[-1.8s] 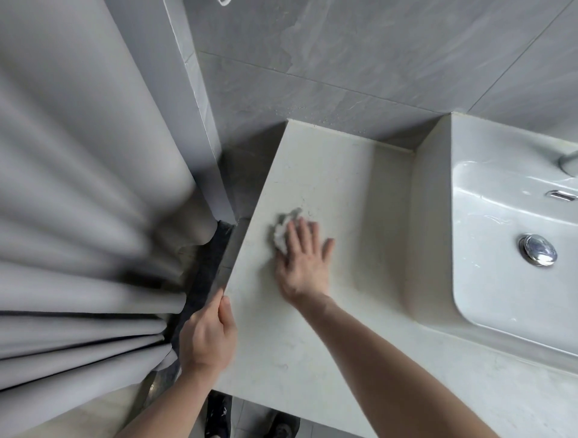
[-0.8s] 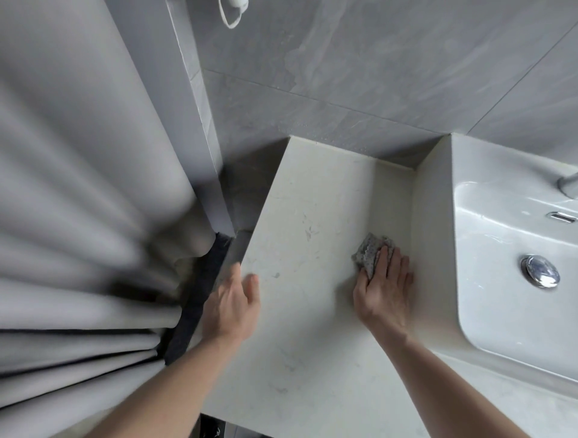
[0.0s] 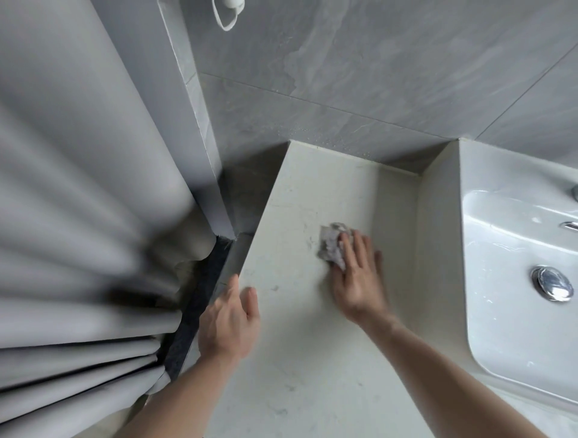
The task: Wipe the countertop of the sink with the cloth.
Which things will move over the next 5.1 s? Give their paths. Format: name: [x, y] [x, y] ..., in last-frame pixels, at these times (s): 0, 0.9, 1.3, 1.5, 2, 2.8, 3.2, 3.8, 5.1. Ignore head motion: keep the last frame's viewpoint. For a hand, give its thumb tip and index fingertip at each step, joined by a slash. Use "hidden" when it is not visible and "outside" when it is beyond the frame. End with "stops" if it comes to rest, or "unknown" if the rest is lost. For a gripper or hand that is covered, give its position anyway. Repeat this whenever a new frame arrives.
small grey cloth: [335, 244] [295, 228] [385, 227] [342, 216] [317, 223] [270, 193] [362, 202] [289, 177] [298, 153]
right hand: [339, 268]/[347, 241] [298, 247]/[305, 219] [375, 242]/[400, 228] [327, 232]/[352, 213] [316, 243]/[329, 216] [263, 208]/[278, 183] [359, 221]/[375, 199] [283, 193]/[298, 170] [296, 168]/[309, 149]

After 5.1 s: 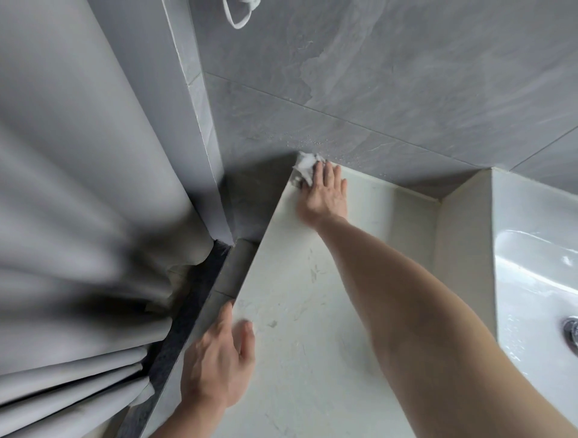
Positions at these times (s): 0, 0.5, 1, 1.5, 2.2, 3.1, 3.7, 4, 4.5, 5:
small grey cloth: [307, 168] [408, 202] [288, 181] [409, 210] [304, 200] [284, 229] [369, 264] [335, 333] [390, 253] [361, 351]
left hand: [248, 320]/[228, 298] [248, 320]/[229, 298] [248, 321]/[230, 301] [248, 321]/[232, 304] [247, 320]/[230, 300] [248, 321]/[234, 302] [246, 322]/[234, 311] stops
right hand: [305, 185]/[320, 163] [402, 214]/[423, 212] [282, 193]/[299, 168] [402, 222]/[429, 212] [304, 217]/[318, 192] [286, 252]/[296, 219] [356, 292]/[381, 264] [334, 371]/[350, 323] [378, 274]/[405, 254] [346, 384]/[374, 342]

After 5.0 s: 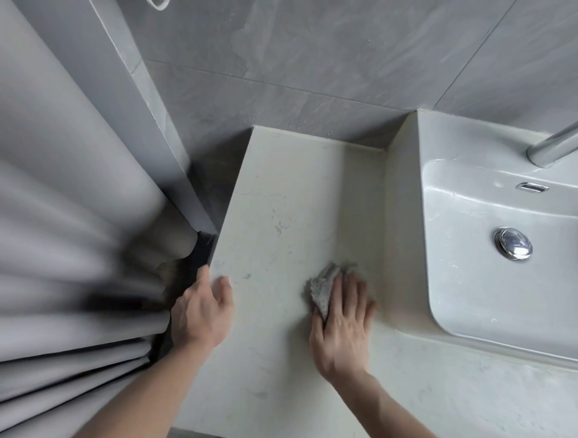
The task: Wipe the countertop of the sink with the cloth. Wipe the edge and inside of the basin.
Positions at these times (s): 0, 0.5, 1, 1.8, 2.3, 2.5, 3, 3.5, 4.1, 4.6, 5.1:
small grey cloth: [328, 286] [240, 204] [274, 162] [289, 324] [359, 351] [355, 348] [379, 365] [380, 295] [445, 127] [502, 140] [429, 128]
left hand: [222, 277]/[210, 273] [222, 276]/[212, 270] [222, 276]/[209, 267] [214, 276]/[208, 268] [215, 276]/[206, 267] [220, 289]/[205, 268] [394, 409]/[376, 348] [368, 302]/[372, 320] [438, 142]/[442, 141] [493, 162]/[527, 152] [420, 149]/[420, 144]
right hand: [317, 314]/[339, 277] [239, 223]/[249, 194] [274, 182]/[287, 159] [301, 355]/[298, 308] [354, 386]/[375, 349] [332, 366]/[366, 341] [554, 376]/[534, 341] [554, 355]/[529, 350] [503, 337]/[483, 310] [502, 331]/[479, 316] [501, 333]/[479, 308]

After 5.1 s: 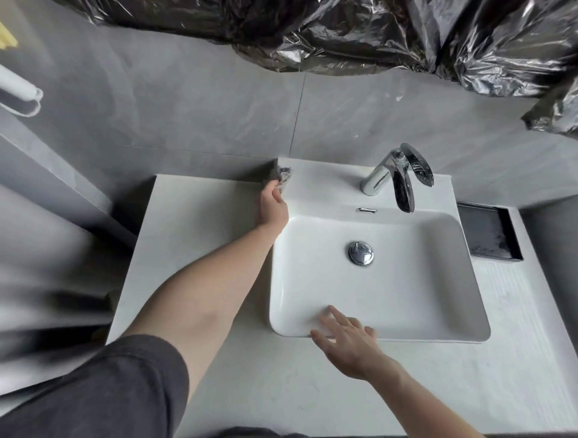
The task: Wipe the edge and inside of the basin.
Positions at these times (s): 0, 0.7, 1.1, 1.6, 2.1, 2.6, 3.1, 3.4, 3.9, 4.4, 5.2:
small grey cloth: [281, 176] [272, 170] [265, 258] [270, 212] [263, 276] [322, 359] [302, 346] [350, 350] [311, 349] [386, 351] [481, 349]
left hand: [274, 195]/[279, 187] [277, 181]/[281, 192] [273, 267]/[276, 282] [283, 220]/[283, 224] [283, 285]/[272, 275] [346, 361]/[340, 370] [285, 359]/[293, 367] [274, 332]/[276, 311] [274, 318]/[272, 292] [273, 317]/[269, 290] [304, 332]/[260, 324]
right hand: [315, 330]/[316, 311] [314, 330]/[315, 316] [314, 331]/[314, 319] [316, 332]/[317, 325] [324, 342]/[322, 328] [355, 401]/[349, 380] [290, 355]/[282, 338] [343, 362]/[346, 350] [317, 363]/[320, 340] [387, 354]/[395, 345] [488, 358]/[483, 342]

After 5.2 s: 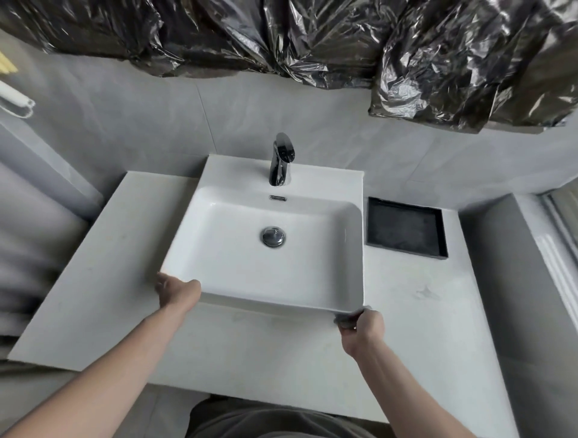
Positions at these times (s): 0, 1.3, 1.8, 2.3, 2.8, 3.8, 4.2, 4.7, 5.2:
small grey cloth: [349, 319] [361, 267] [361, 280] [359, 210] [308, 183] [363, 223] [365, 187] [362, 267] [364, 242]
left hand: [190, 287]/[155, 276] [226, 295]/[190, 298] [232, 293]/[230, 293] [234, 292]/[233, 294] [229, 291]/[208, 300] [232, 295]/[229, 296] [234, 293]/[232, 294] stops
right hand: [353, 328]/[353, 314] [362, 278]/[361, 258] [363, 290]/[356, 266] [363, 219]/[356, 216] [302, 204]/[297, 177] [360, 225]/[359, 217] [362, 191]/[358, 194] [358, 267]/[345, 261] [363, 238]/[353, 246]

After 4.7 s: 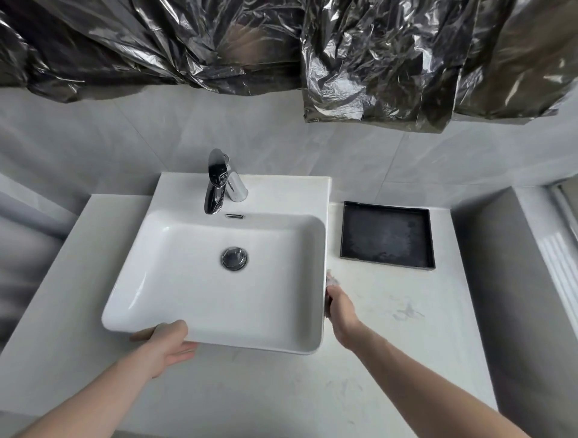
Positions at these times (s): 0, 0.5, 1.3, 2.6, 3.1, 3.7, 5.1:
small grey cloth: [330, 289] [328, 262] [324, 338] [313, 331] [147, 329] [169, 323] [211, 220]
left hand: [182, 334]/[188, 329] [183, 331]/[187, 328] [181, 335]/[182, 330] [114, 305]/[114, 283] [109, 299]/[122, 277] [110, 301]/[121, 275] [112, 302]/[124, 278]
right hand: [325, 290]/[312, 282] [327, 258]/[317, 267] [326, 334]/[312, 334] [295, 358]/[294, 329] [149, 340]/[140, 336] [173, 336]/[161, 347] [213, 217]/[210, 214]

